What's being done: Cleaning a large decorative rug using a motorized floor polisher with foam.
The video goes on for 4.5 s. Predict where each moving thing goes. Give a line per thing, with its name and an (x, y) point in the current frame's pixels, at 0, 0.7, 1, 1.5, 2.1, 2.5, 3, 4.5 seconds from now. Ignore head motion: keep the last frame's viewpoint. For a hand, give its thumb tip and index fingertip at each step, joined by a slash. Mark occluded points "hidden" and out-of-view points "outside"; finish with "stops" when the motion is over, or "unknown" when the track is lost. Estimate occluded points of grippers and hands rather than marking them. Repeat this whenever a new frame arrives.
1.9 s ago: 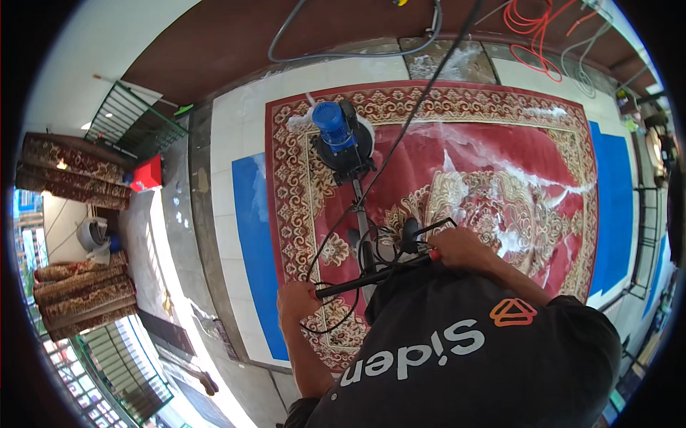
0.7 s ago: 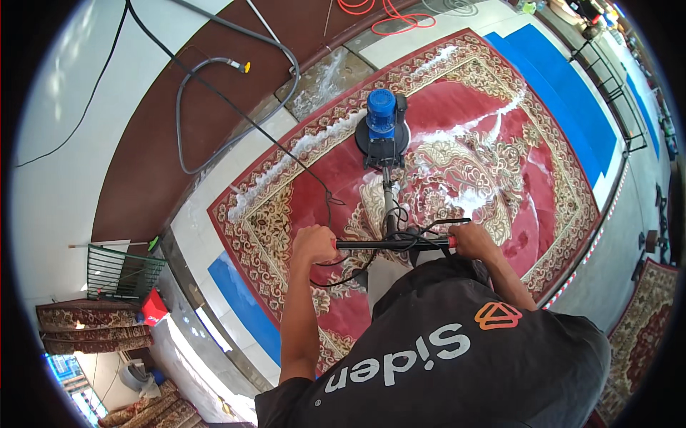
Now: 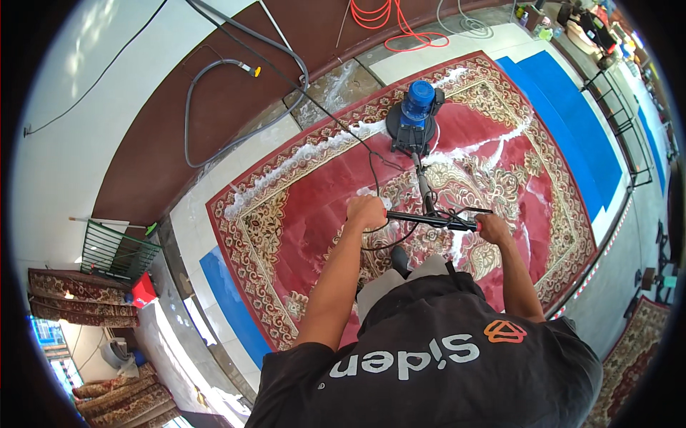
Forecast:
blue and black rotary floor polisher: (413, 131) (349, 137) (305, 160) (248, 198) (206, 244) (199, 275) (205, 290) (391, 217)
left hand: (378, 218)/(375, 214) (340, 222)/(338, 219) (305, 252)/(305, 249) (276, 280)/(276, 274) (240, 305)/(239, 303) (232, 333)/(232, 330) (256, 369)/(254, 366) (326, 335)/(319, 331)
right hand: (481, 228)/(478, 223) (450, 189)/(444, 185) (406, 199)/(400, 194) (352, 214)/(345, 211) (286, 235)/(277, 234) (270, 254)/(257, 252) (283, 290)/(276, 290) (450, 333)/(444, 325)

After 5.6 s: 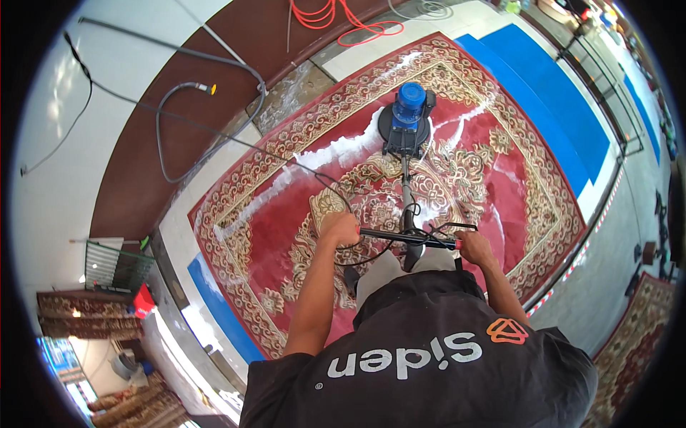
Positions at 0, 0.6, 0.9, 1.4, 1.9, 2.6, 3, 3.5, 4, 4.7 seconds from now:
blue and black rotary floor polisher: (405, 131) (363, 132) (319, 158) (248, 221) (213, 265) (190, 296) (196, 316) (215, 329) (244, 300) (327, 232)
left hand: (352, 237)/(350, 234) (360, 238)/(360, 236) (330, 267)/(329, 264) (276, 311)/(274, 307) (259, 331)/(259, 327) (237, 347)/(237, 344) (248, 370)/(248, 366) (274, 399)/(272, 397) (293, 397)/(288, 395) (310, 352)/(307, 349)
right hand: (462, 244)/(458, 238) (466, 206)/(461, 201) (432, 214)/(425, 210) (353, 253)/(346, 249) (302, 259)/(294, 257) (256, 268)/(248, 268) (257, 294)/(251, 294) (295, 333)/(289, 330) (348, 343)/(345, 337) (423, 321)/(417, 314)

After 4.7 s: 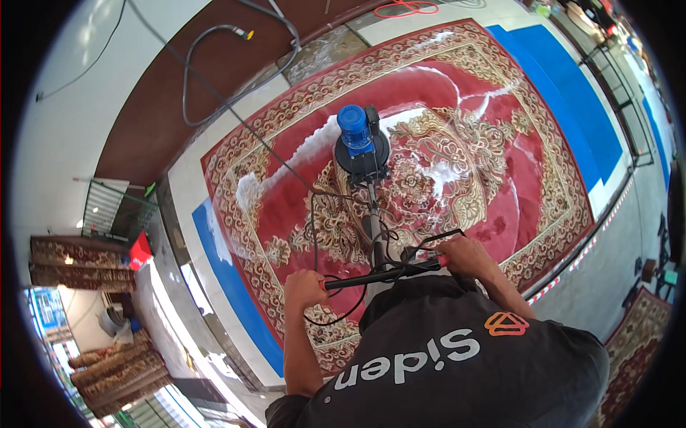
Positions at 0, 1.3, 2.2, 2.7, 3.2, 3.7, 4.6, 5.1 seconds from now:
blue and black rotary floor polisher: (361, 154) (485, 55) (535, 49) (551, 66) (543, 70) (519, 79) (386, 131) (296, 170)
left hand: (323, 290)/(320, 288) (422, 95)/(419, 95) (513, 77)/(509, 78) (547, 100)/(542, 97) (555, 145)/(550, 143) (540, 168)/(533, 168) (431, 223)/(423, 224) (364, 251)/(359, 252)
right hand: (450, 260)/(445, 253) (517, 159)/(518, 151) (577, 135)/(573, 127) (590, 152)/(589, 142) (594, 161)/(593, 156) (581, 157)/(579, 151) (490, 138)/(484, 136) (421, 155)/(414, 153)

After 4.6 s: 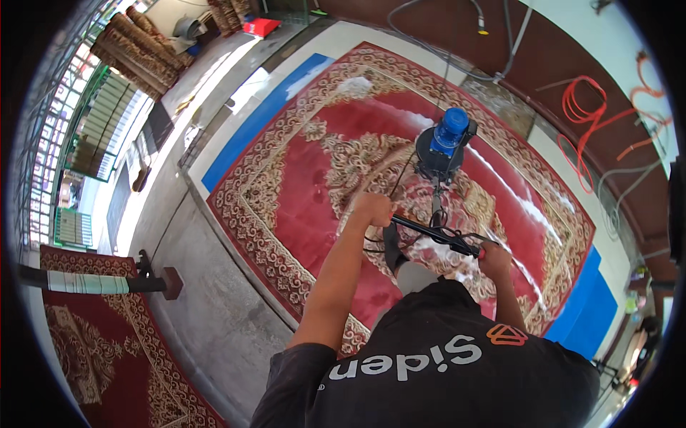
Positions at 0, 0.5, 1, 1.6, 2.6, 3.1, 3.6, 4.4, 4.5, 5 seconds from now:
blue and black rotary floor polisher: (441, 151) (380, 101) (330, 76) (301, 60) (268, 90) (307, 108) (370, 145) (488, 216) (501, 224) (548, 262)
left hand: (382, 220)/(379, 215) (339, 176)/(336, 174) (297, 134)/(298, 133) (273, 110)/(273, 111) (208, 165)/(209, 164) (220, 175)/(225, 172) (260, 180)/(259, 177) (367, 169)/(368, 165) (391, 171)/(393, 167) (473, 209)/(474, 208)
right hand: (482, 253)/(481, 248) (438, 193)/(437, 188) (389, 138)/(387, 135) (356, 105)/(353, 101) (282, 159)/(282, 156) (294, 209)/(297, 201) (324, 262)/(328, 247) (374, 290)/(381, 288) (390, 294)/(396, 292) (459, 329)/(463, 325)

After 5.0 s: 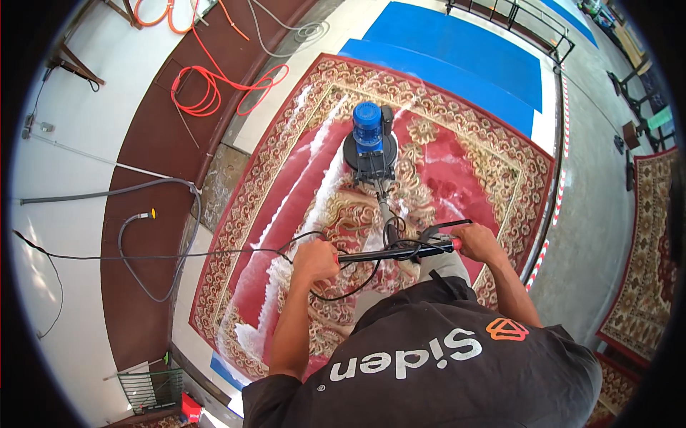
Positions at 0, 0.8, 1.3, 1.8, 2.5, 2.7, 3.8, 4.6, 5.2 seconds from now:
blue and black rotary floor polisher: (370, 152) (397, 78) (415, 57) (447, 59) (456, 95) (454, 118) (332, 304) (278, 377) (260, 407)
left hand: (332, 265)/(331, 260) (379, 187)/(370, 188) (434, 164)/(427, 166) (479, 162)/(474, 164) (511, 198)/(506, 199) (511, 219)/(507, 220) (435, 353)/(433, 354) (363, 407)/(360, 406) outside
right hand: (460, 243)/(455, 238) (487, 147)/(480, 145) (519, 119)/(516, 116) (542, 137)/(537, 135) (546, 144)/(540, 142) (544, 150)/(538, 150) (463, 247)/(451, 243) (376, 317)/(363, 316) (322, 358)/(315, 357)

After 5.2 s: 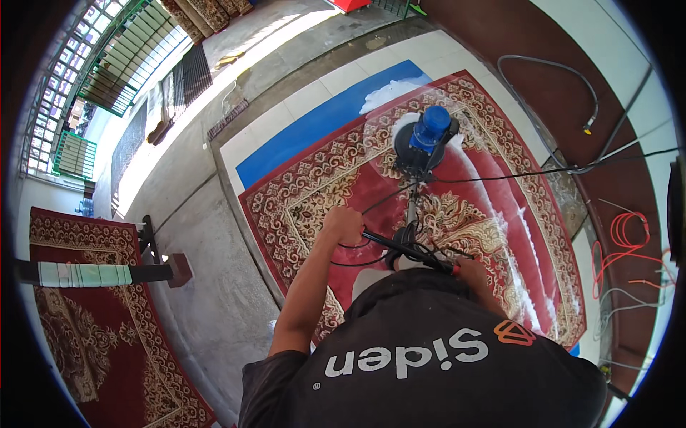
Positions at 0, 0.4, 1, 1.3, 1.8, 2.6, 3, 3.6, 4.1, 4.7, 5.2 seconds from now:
blue and black rotary floor polisher: (421, 149) (396, 129) (355, 147) (358, 168) (402, 247) (459, 364) (481, 392) (506, 412) outside outside outside
left hand: (353, 235)/(351, 230) (336, 226)/(337, 222) (272, 242)/(270, 237) (254, 260)/(255, 255) (264, 293)/(266, 287) (345, 325)/(348, 319) (409, 341)/(412, 337) (473, 374)/(475, 369) (490, 402)/(493, 397) (493, 421)/(495, 417) (492, 427)/(492, 425)
right hand: (454, 272)/(457, 264) (446, 243)/(448, 235) (392, 264)/(392, 255) (371, 298)/(373, 287) (355, 366)/(362, 360) (346, 407)/(353, 405) (374, 416)/(380, 414) outside outside outside outside

